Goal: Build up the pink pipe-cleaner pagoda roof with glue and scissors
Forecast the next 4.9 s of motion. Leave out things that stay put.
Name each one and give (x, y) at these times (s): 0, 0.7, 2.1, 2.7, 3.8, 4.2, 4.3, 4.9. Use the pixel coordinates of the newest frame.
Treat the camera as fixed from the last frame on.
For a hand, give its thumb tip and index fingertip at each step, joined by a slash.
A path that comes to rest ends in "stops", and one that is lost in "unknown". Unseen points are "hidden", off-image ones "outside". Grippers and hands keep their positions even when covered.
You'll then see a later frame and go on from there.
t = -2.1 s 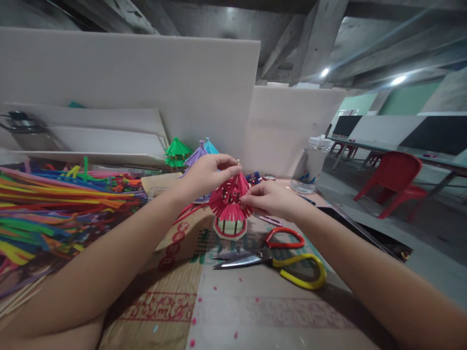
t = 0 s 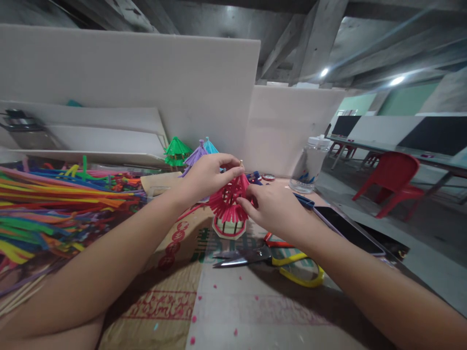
short pink pipe-cleaner piece: (244, 183) (244, 183) (253, 176) (250, 169) (253, 174) (254, 173) (256, 173) (253, 164)
left hand: (243, 169)/(242, 172) (242, 169)/(241, 171) (255, 175)/(250, 172) (239, 159)/(235, 163) (242, 165)/(243, 167) (249, 172)/(244, 167) (252, 175)/(248, 172) (236, 156)/(235, 159)
right hand: (242, 197)/(249, 202) (244, 196)/(253, 206) (256, 180)/(256, 181) (265, 174)/(265, 183) (266, 176)/(264, 184) (267, 173)/(265, 179) (266, 174)/(263, 181) (273, 170)/(269, 177)

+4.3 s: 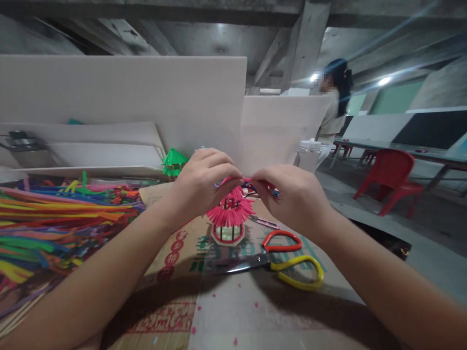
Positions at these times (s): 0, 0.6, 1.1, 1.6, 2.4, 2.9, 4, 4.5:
short pink pipe-cleaner piece: (247, 180) (243, 171) (241, 174) (244, 180) (243, 174) (246, 178) (243, 183) (238, 173)
left hand: (243, 181)/(239, 179) (227, 164)/(226, 168) (223, 164)/(222, 167) (239, 178)/(236, 179) (228, 167)/(225, 170) (235, 171)/(233, 174) (234, 175)/(232, 179) (218, 164)/(219, 168)
right hand: (256, 181)/(254, 187) (263, 176)/(260, 183) (258, 175)/(256, 177) (250, 182)/(249, 183) (280, 160)/(278, 162) (259, 182)/(258, 186) (254, 184)/(251, 191) (268, 181)/(263, 189)

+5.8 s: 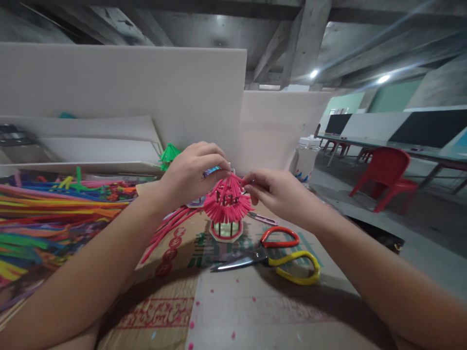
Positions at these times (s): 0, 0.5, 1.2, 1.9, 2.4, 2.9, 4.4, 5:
pink pipe-cleaner pagoda: (228, 206) (228, 206) (228, 206) (228, 206) (228, 206) (228, 206) (228, 206) (210, 211)
short pink pipe-cleaner piece: (238, 179) (238, 182) (239, 176) (223, 157) (220, 158) hidden (206, 154) hidden
blue hot glue gun: (250, 182) (250, 182) (250, 182) (250, 182) (247, 179) (266, 152) hidden hidden
left hand: (230, 171)/(227, 174) (231, 177)/(229, 182) (238, 173)/(236, 176) (225, 163)/(225, 156) (221, 158)/(220, 158) (217, 158)/(216, 161) (204, 151)/(208, 156) (215, 164)/(213, 167)
right hand: (247, 187)/(241, 189) (245, 190)/(246, 194) (243, 187)/(248, 196) (263, 178)/(265, 178) (245, 184)/(245, 180) (259, 161)/(260, 161) (246, 188)/(248, 195) (248, 188)/(246, 196)

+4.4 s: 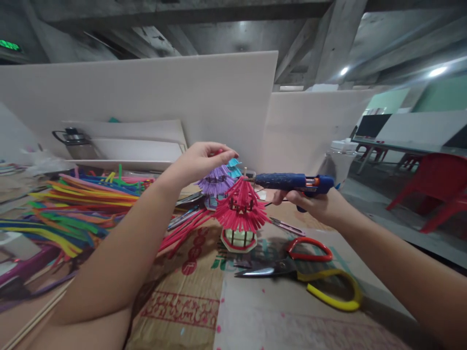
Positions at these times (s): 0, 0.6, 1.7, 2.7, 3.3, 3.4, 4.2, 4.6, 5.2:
blue hot glue gun: (296, 184) (297, 183) (295, 184) (294, 187) (292, 188) (292, 189) (287, 197) (285, 203) (287, 199)
left hand: (236, 154)/(237, 159) (246, 168)/(242, 170) (251, 170)/(247, 174) (250, 171)/(245, 173) (247, 169)/(242, 172) stops
right hand: (280, 193)/(278, 201) (282, 194)/(277, 202) (279, 195)/(281, 186) (277, 199)/(282, 189) (277, 202)/(281, 191) (277, 203)/(280, 192) (275, 214)/(273, 197) (280, 223)/(271, 206) (280, 215)/(275, 196)

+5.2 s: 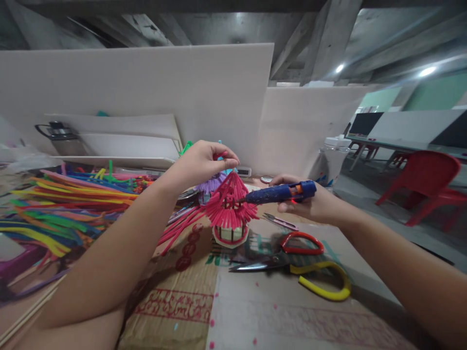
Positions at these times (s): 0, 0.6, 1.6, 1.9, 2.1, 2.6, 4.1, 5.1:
blue hot glue gun: (282, 193) (284, 188) (289, 181) (290, 182) (286, 187) (286, 186) (287, 185) (301, 162)
right hand: (274, 210)/(269, 191) (272, 205)/(273, 190) (271, 196)/(278, 184) (277, 195)/(279, 188) (275, 201)/(277, 193) (274, 202)/(278, 193) (274, 201)/(277, 188) (290, 169)/(289, 174)

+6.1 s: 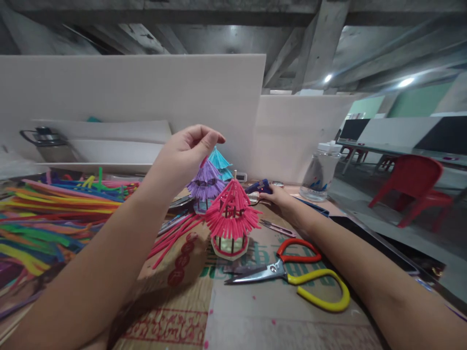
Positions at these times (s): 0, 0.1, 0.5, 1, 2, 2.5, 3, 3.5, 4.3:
pink pipe-cleaner pagoda: (231, 218) (231, 218) (231, 218) (231, 218) (231, 218) (241, 217) (242, 220) stops
short pink pipe-cleaner piece: (204, 163) (206, 161) (228, 162) (234, 167) (252, 187) (250, 193) (251, 196) (251, 196) (254, 200)
left hand: (220, 132)/(218, 144) (219, 131)/(217, 143) (224, 133)/(221, 143) (230, 138)/(227, 146) (238, 162)/(235, 165) (245, 174)/(244, 179) (248, 175)/(246, 181) (250, 177)/(248, 182) (251, 182)/(247, 184)

